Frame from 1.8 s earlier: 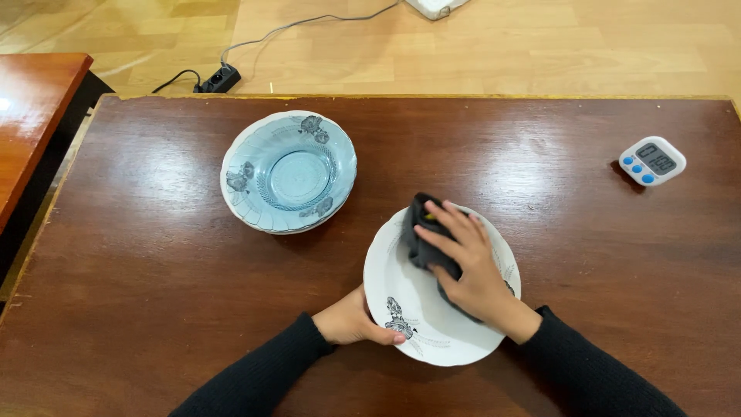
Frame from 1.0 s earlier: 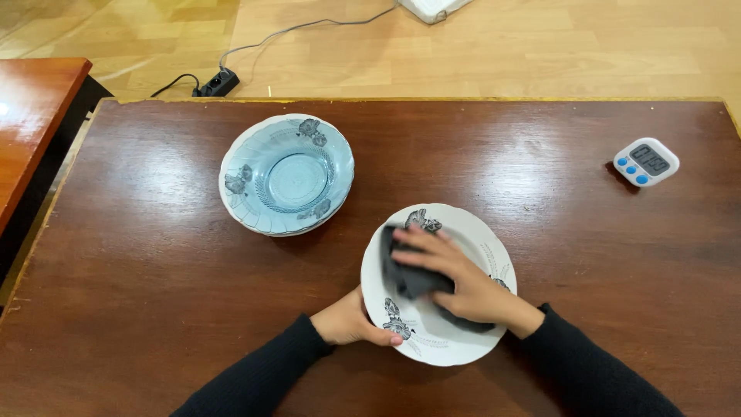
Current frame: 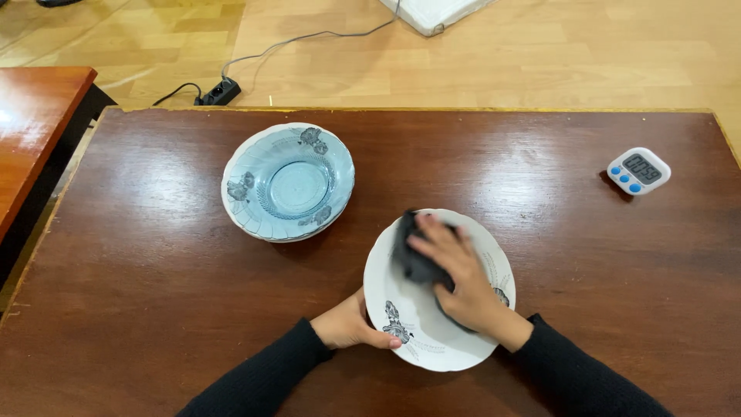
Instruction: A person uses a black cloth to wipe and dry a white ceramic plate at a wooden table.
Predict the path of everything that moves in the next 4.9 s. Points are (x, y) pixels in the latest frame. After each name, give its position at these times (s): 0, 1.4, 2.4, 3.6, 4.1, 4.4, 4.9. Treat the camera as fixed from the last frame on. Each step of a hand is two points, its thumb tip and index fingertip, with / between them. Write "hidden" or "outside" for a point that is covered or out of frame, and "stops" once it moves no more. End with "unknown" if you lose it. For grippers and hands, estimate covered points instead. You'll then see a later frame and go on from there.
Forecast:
black and gray cloth: (426, 257) (407, 292) (430, 248) (429, 269) (449, 247) (443, 303) (416, 289)
right hand: (438, 282)/(409, 240) (446, 326)/(393, 319) (412, 279)/(425, 224) (433, 287)/(400, 277) (446, 260)/(427, 225) (452, 311)/(435, 327) (413, 352)/(376, 308)

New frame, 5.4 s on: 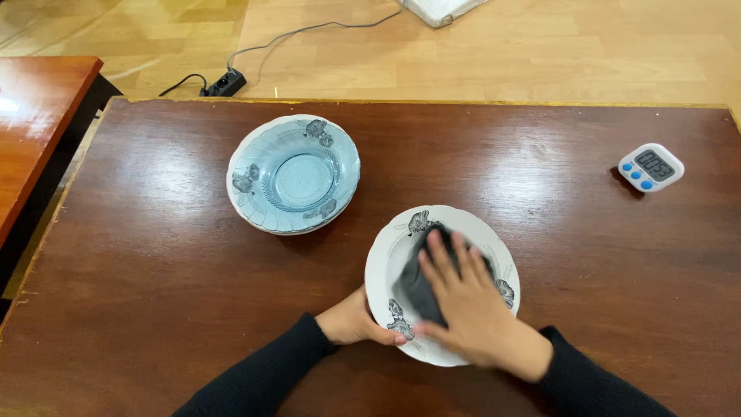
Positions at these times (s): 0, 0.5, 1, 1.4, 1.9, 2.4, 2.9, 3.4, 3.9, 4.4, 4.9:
black and gray cloth: (440, 273) (486, 304) (484, 286) (459, 325) (458, 339) (460, 331) (464, 330) (468, 341) (445, 326) (455, 247) (447, 252)
right hand: (413, 325)/(423, 253) (465, 357)/(467, 296) (479, 312)/(474, 287) (452, 365)/(445, 332) (444, 392)/(450, 347) (443, 397)/(447, 338) (452, 379)/(453, 340) (454, 384)/(462, 350) (434, 370)/(430, 332) (432, 277)/(441, 225) (426, 287)/(427, 233)

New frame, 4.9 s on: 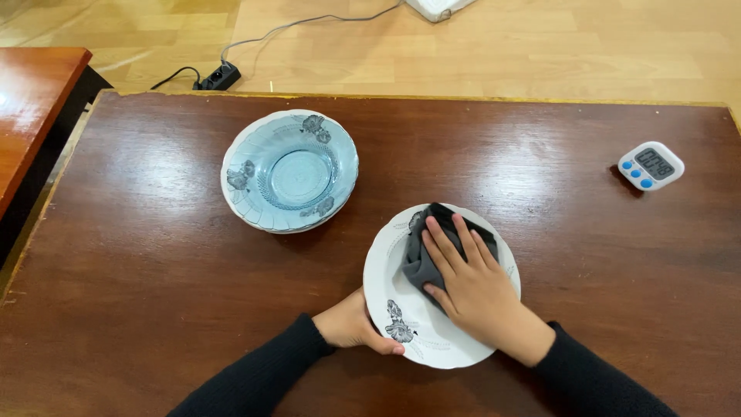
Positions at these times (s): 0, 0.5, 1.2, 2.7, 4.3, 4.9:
white ceramic plate with dark floral pattern: (442, 286) (442, 287) (448, 289) (446, 290) (404, 266) (394, 269)
black and gray cloth: (447, 251) (410, 263) (474, 314) (499, 254) (344, 305) (395, 228)
left hand: (393, 350)/(408, 285) (394, 353)/(408, 290) (396, 359)/(412, 290) (399, 365)/(409, 289) (389, 220)/(371, 220) (416, 190)/(439, 204)
right hand: (426, 286)/(427, 232) (390, 305)/(381, 246) (436, 360)/(450, 296) (476, 277)/(512, 216) (328, 330)/(317, 310) (387, 261)/(364, 215)

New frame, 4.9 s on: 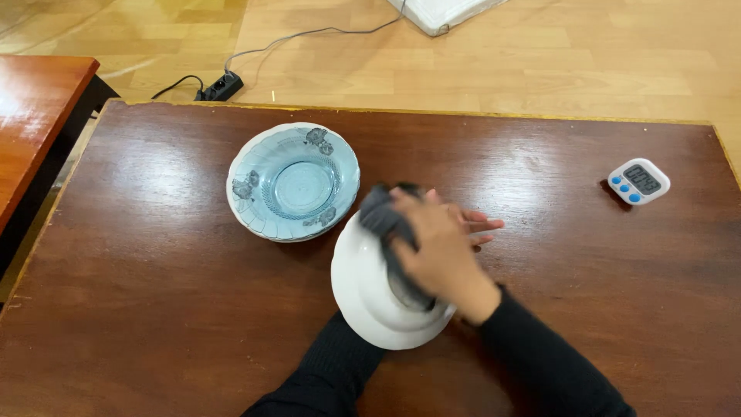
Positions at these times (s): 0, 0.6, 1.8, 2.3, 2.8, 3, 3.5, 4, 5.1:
white ceramic plate with dark floral pattern: (395, 275) (399, 273) (395, 258) (396, 259) (399, 264) stops
black and gray cloth: (397, 235) (427, 277) (433, 250) (431, 254) (438, 260) (415, 302) (422, 278) (426, 278) (411, 310)
left hand: (416, 198)/(439, 212) (433, 196)/(473, 208) (431, 184)/(478, 183) (431, 185)/(478, 184) (429, 185)/(480, 182) (430, 188)/(479, 184) (431, 184)/(479, 180) (436, 188)/(482, 182) (441, 196)/(483, 188)
right hand: (388, 267)/(367, 222) (452, 318)/(407, 272) (436, 277)/(419, 234) (442, 286)/(421, 247) (449, 297)/(424, 250) (434, 336)/(408, 298) (440, 306)/(414, 264) (432, 305)/(417, 267) (405, 318)/(396, 302)

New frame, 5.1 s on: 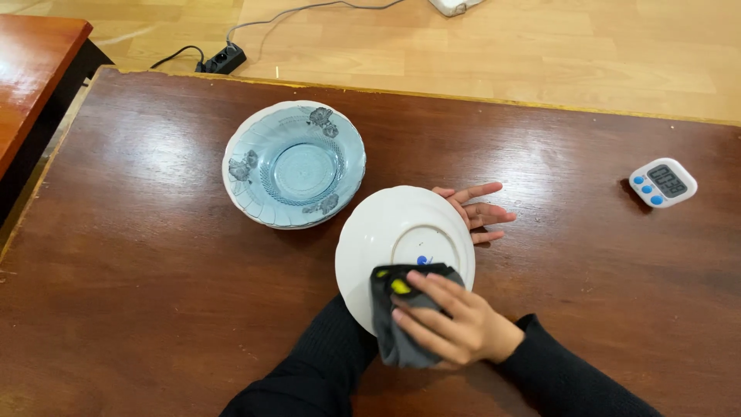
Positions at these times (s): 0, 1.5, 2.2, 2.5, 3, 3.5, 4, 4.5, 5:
black and gray cloth: (415, 313) (417, 318) (438, 266) (413, 314) (429, 297) (423, 300) (425, 275) stops
left hand: (451, 191)/(496, 185) (450, 195)/(482, 178) (437, 183)/(475, 173) (439, 182)/(474, 173) (446, 187)/(479, 174) (447, 187)/(480, 176) stops
right hand: (407, 320)/(399, 304) (418, 335)/(409, 314) (448, 316)/(427, 252) (433, 348)/(398, 305) (437, 343)/(408, 291) (429, 337)/(408, 299) (427, 332)/(406, 291) (426, 327)/(403, 274) (433, 333)/(404, 280)

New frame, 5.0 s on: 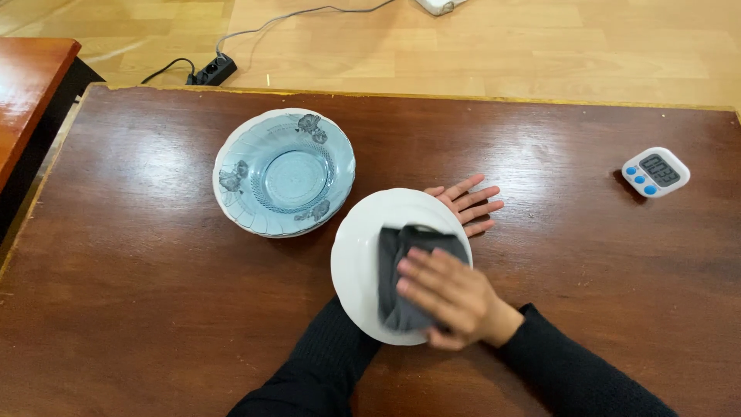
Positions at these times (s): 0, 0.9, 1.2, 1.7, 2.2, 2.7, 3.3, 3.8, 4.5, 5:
black and gray cloth: (420, 277) (422, 275) (420, 284) (422, 290) (438, 287) (457, 266) (461, 265) (453, 282) (443, 246) (429, 245)
right hand: (427, 333)/(397, 282) (427, 305)/(407, 281) (417, 314)/(406, 294) (424, 327)/(407, 300) (439, 343)/(425, 297) (451, 315)/(442, 279) (451, 321)/(445, 278) (442, 323)/(439, 293) (451, 296)/(433, 250) (426, 303)/(408, 244)

